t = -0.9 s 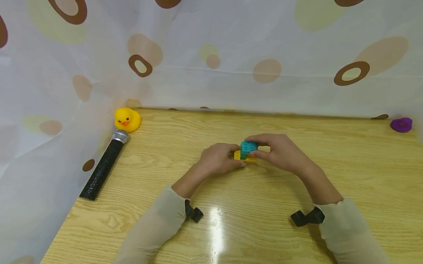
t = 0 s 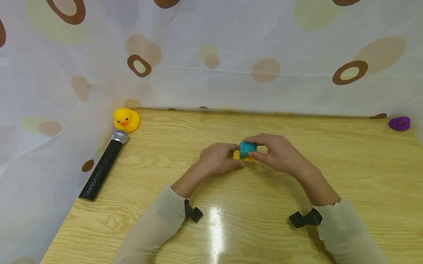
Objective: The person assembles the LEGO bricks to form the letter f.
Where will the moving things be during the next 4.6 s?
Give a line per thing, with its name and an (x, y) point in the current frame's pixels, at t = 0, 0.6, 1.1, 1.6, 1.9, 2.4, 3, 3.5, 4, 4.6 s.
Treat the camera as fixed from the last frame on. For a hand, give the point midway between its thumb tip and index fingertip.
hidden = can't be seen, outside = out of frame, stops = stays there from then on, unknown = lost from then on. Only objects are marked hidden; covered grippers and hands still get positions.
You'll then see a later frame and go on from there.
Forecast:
multicolored LEGO brick assembly: (246, 153) (246, 152) (246, 153) (246, 153) (246, 153) (246, 153) (245, 153) (246, 149) (246, 141) (250, 142)
left hand: (246, 155) (246, 156) (246, 156) (246, 156) (246, 156) (246, 156) (245, 159) (249, 155) (249, 139) (249, 137)
right hand: (250, 148) (250, 148) (251, 148) (250, 149) (250, 149) (251, 149) (247, 149) (249, 141) (256, 130) (259, 130)

